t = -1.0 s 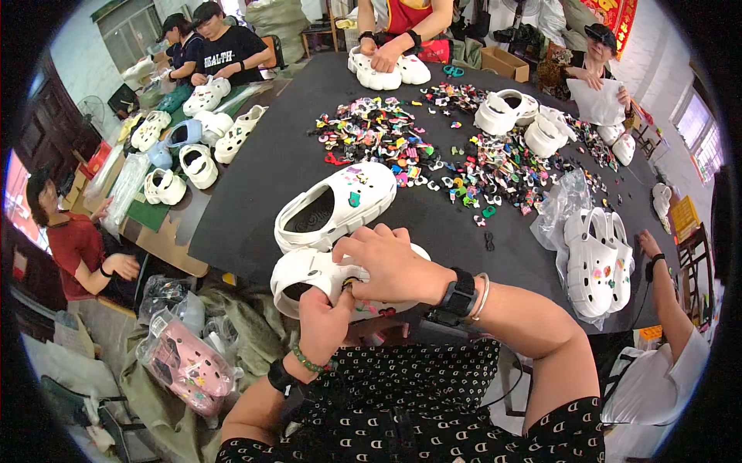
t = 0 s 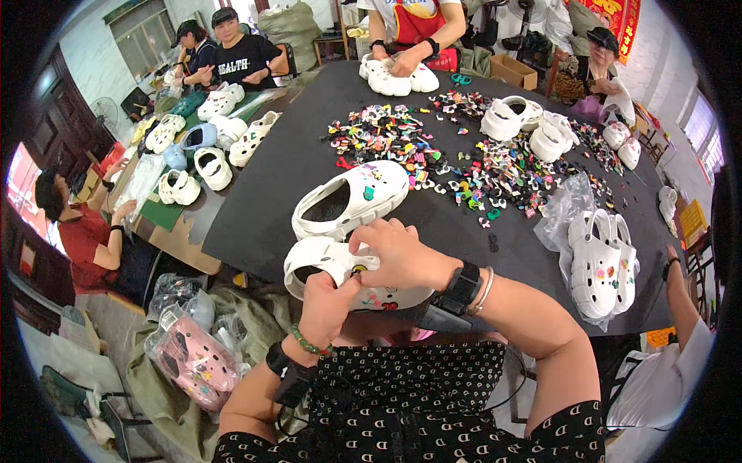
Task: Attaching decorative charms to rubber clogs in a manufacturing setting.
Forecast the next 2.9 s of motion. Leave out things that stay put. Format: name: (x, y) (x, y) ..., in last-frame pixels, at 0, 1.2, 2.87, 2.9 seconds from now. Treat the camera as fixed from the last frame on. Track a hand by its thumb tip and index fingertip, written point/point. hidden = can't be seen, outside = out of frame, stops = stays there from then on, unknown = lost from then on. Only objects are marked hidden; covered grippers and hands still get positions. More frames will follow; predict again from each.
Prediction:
white clog with green and pastel charms: (351, 201) (351, 201) (370, 213) (370, 213)
left hand: (361, 274)/(367, 267) (339, 194)/(323, 194) (372, 204)/(380, 206) (372, 205)/(380, 207)
right hand: (363, 283)/(358, 252) (450, 260)/(449, 245) (415, 194)/(414, 185) (408, 195)/(406, 186)

